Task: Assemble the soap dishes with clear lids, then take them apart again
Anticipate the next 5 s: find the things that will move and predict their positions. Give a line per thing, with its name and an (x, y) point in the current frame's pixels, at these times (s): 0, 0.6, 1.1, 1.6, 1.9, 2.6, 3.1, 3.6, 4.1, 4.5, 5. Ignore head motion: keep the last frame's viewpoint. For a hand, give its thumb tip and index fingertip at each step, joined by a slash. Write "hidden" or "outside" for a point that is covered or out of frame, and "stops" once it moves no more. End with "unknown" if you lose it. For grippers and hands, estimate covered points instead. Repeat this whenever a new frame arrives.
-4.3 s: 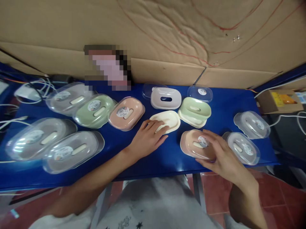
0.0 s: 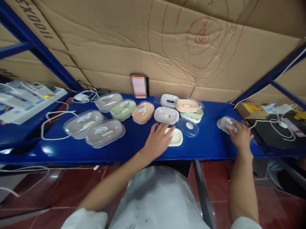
cream soap dish base: (172, 137) (168, 130) (167, 130) (162, 134) stops
gray soap dish insert: (228, 125) (211, 124) (212, 116) (213, 120) stops
clear lid with sticker: (229, 123) (212, 111) stops
gray soap dish insert: (105, 134) (105, 134) (105, 134) (116, 135) (121, 139) (113, 133) (108, 129) (97, 128) (65, 128) stops
clear lid with sticker: (104, 132) (104, 132) (104, 132) (116, 133) (118, 127) stops
peach soap dish insert: (143, 113) (143, 113) (143, 113) (143, 113) (142, 113) (142, 117) (138, 121) (122, 122) stops
left hand: (171, 134)/(174, 127) (165, 139)/(170, 137) (158, 138)/(162, 132) (115, 138)/(113, 130) (118, 133)/(118, 126) (120, 140)/(122, 136) (118, 136)/(118, 132) (122, 147)/(117, 137) (87, 129)/(77, 119) (82, 122)/(79, 117) (91, 130)/(91, 124)
right hand: (226, 126)/(230, 120) (209, 127)/(210, 121) (210, 124)/(208, 119) (180, 133)/(173, 126) (152, 117)/(138, 111) (147, 123)/(141, 122) (143, 122)/(138, 124) (125, 110)/(113, 104) (123, 112)/(117, 112) (128, 113)/(123, 114) (127, 115)/(121, 114)

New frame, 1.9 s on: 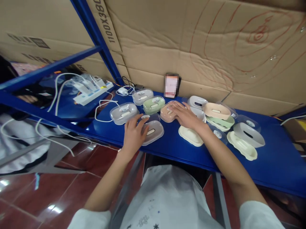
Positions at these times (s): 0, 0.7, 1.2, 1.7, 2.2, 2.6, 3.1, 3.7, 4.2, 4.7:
gray soap dish insert: (150, 132) (146, 126) (144, 121) (137, 119) (120, 115) (120, 115) (120, 115) (120, 115) (120, 115) (131, 124)
peach soap dish insert: (169, 112) (169, 116) (168, 119) (157, 118) stops
green soap dish insert: (154, 105) (154, 105) (154, 105) (151, 104) (151, 105) (153, 105) (153, 105) (153, 106) (170, 110) (170, 110)
left hand: (148, 127)/(149, 120) (148, 134)/(150, 130) (147, 130)/(148, 126) (149, 140)/(147, 130) (125, 118)/(120, 108) (123, 112)/(120, 107) (127, 120)/(128, 114) (127, 116)/(128, 113) (130, 131)/(132, 124) (148, 140)/(142, 128)
right hand: (179, 118)/(167, 110) (173, 123)/(167, 120) (170, 121)/(165, 122) (155, 107)/(145, 100) (153, 108)/(149, 107) (157, 110)/(152, 110) (156, 112)/(150, 109) (155, 103)/(149, 104) (144, 95)/(137, 93) (141, 88)/(140, 89)

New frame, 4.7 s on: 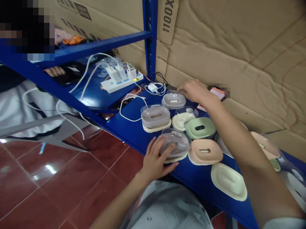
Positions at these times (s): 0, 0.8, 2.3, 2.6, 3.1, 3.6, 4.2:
cream soap dish base: (229, 181) (229, 181) (228, 187) (226, 191) (239, 193) (222, 188) (237, 192)
peach soap dish insert: (206, 151) (206, 151) (225, 156) (220, 154) stops
cream soap dish base: (204, 162) (204, 162) (214, 158) (211, 159) (216, 179) (219, 185) (212, 178)
left hand: (176, 160)/(174, 145) (173, 155)/(173, 144) (221, 165)/(223, 159) (203, 170)/(208, 168) (205, 188)/(210, 188) (206, 193)/(215, 184) (199, 187)/(202, 186)
right hand: (179, 93)/(175, 92) (173, 102)/(175, 102) (236, 199)/(236, 185) (227, 205)/(223, 194) (239, 210)/(237, 198) (221, 205)/(215, 193) (238, 212)/(237, 200)

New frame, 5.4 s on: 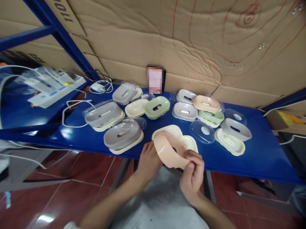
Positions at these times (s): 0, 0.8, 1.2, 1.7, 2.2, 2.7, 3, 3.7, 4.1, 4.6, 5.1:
peach soap dish insert: (172, 151) (160, 145) stops
clear lid with sticker: hidden hidden hidden hidden hidden (158, 106) (158, 106) (162, 107) (160, 109) (158, 134) (160, 143)
green soap dish insert: (157, 107) (157, 107) (157, 107) (157, 107) (157, 111) (175, 121) (179, 116) (182, 118) stops
left hand: (163, 149)/(166, 148) (153, 157)/(155, 148) (154, 156)/(156, 145) (153, 156)/(158, 147) (154, 154)/(156, 147) (153, 154)/(153, 144) (153, 154)/(154, 148) (153, 155)/(154, 149) (153, 156)/(153, 148) (152, 156)/(145, 141) (153, 157)/(152, 143)
right hand: (192, 163)/(187, 156) (168, 159)/(162, 153) (166, 155)/(159, 149) (187, 119)/(184, 113) (166, 116)/(159, 114) (181, 134)/(174, 126) (183, 126)/(177, 121) (171, 108)/(158, 101) (167, 115)/(157, 104) (167, 147)/(160, 131) (168, 157)/(161, 142)

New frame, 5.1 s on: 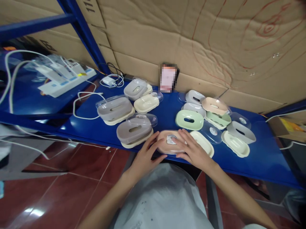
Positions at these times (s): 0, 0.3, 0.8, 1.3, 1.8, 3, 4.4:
clear lid with sticker: (212, 132) (212, 132) (212, 132) (212, 132) (212, 135) hidden (191, 144)
cream soap dish base: (202, 144) (202, 144) (202, 144) (201, 145) (193, 146) (187, 147) hidden
peach soap dish insert: (171, 142) (169, 142) (170, 137) (171, 122) stops
clear lid with sticker: (172, 140) (171, 140) (173, 134) (173, 119) stops
green soap dish insert: (189, 120) (189, 120) (189, 120) (189, 120) (189, 120) (205, 127) (188, 146)
left hand: (164, 153)/(164, 139) (165, 152)/(168, 140) (166, 146)/(171, 136) (173, 132)/(176, 120) (183, 153)/(186, 150) (176, 155)/(181, 146) (177, 157)/(180, 139)
right hand: (177, 154)/(174, 138) (175, 155)/(171, 139) (178, 155)/(178, 135) (203, 161)/(200, 147) (213, 148)/(212, 138) (213, 145)/(209, 137) (192, 162)/(191, 152)

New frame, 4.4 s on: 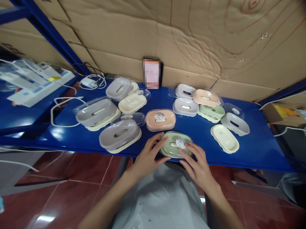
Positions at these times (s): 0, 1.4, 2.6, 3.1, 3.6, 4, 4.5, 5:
clear lid with sticker: (178, 144) (262, 147) (265, 148) stops
gray soap dish insert: (235, 124) (235, 124) (185, 140) (175, 142) stops
clear lid with sticker: (131, 119) (131, 119) (131, 119) (131, 119) (128, 112) (182, 137) (177, 141) (177, 140)
green soap dish insert: (175, 146) (258, 147) (260, 149) stops
left hand: (168, 157)/(168, 138) (166, 152)/(169, 146) (169, 157)/(176, 145) (169, 154)/(173, 146) (167, 154)/(171, 148) (167, 154)/(168, 139) stops
right hand: (184, 160)/(180, 151) (248, 150)/(261, 145) (184, 154)/(180, 145) (170, 138)/(160, 128) (131, 120)/(128, 103) (190, 152)/(190, 136) (182, 155)/(179, 141) (182, 155)/(182, 137)

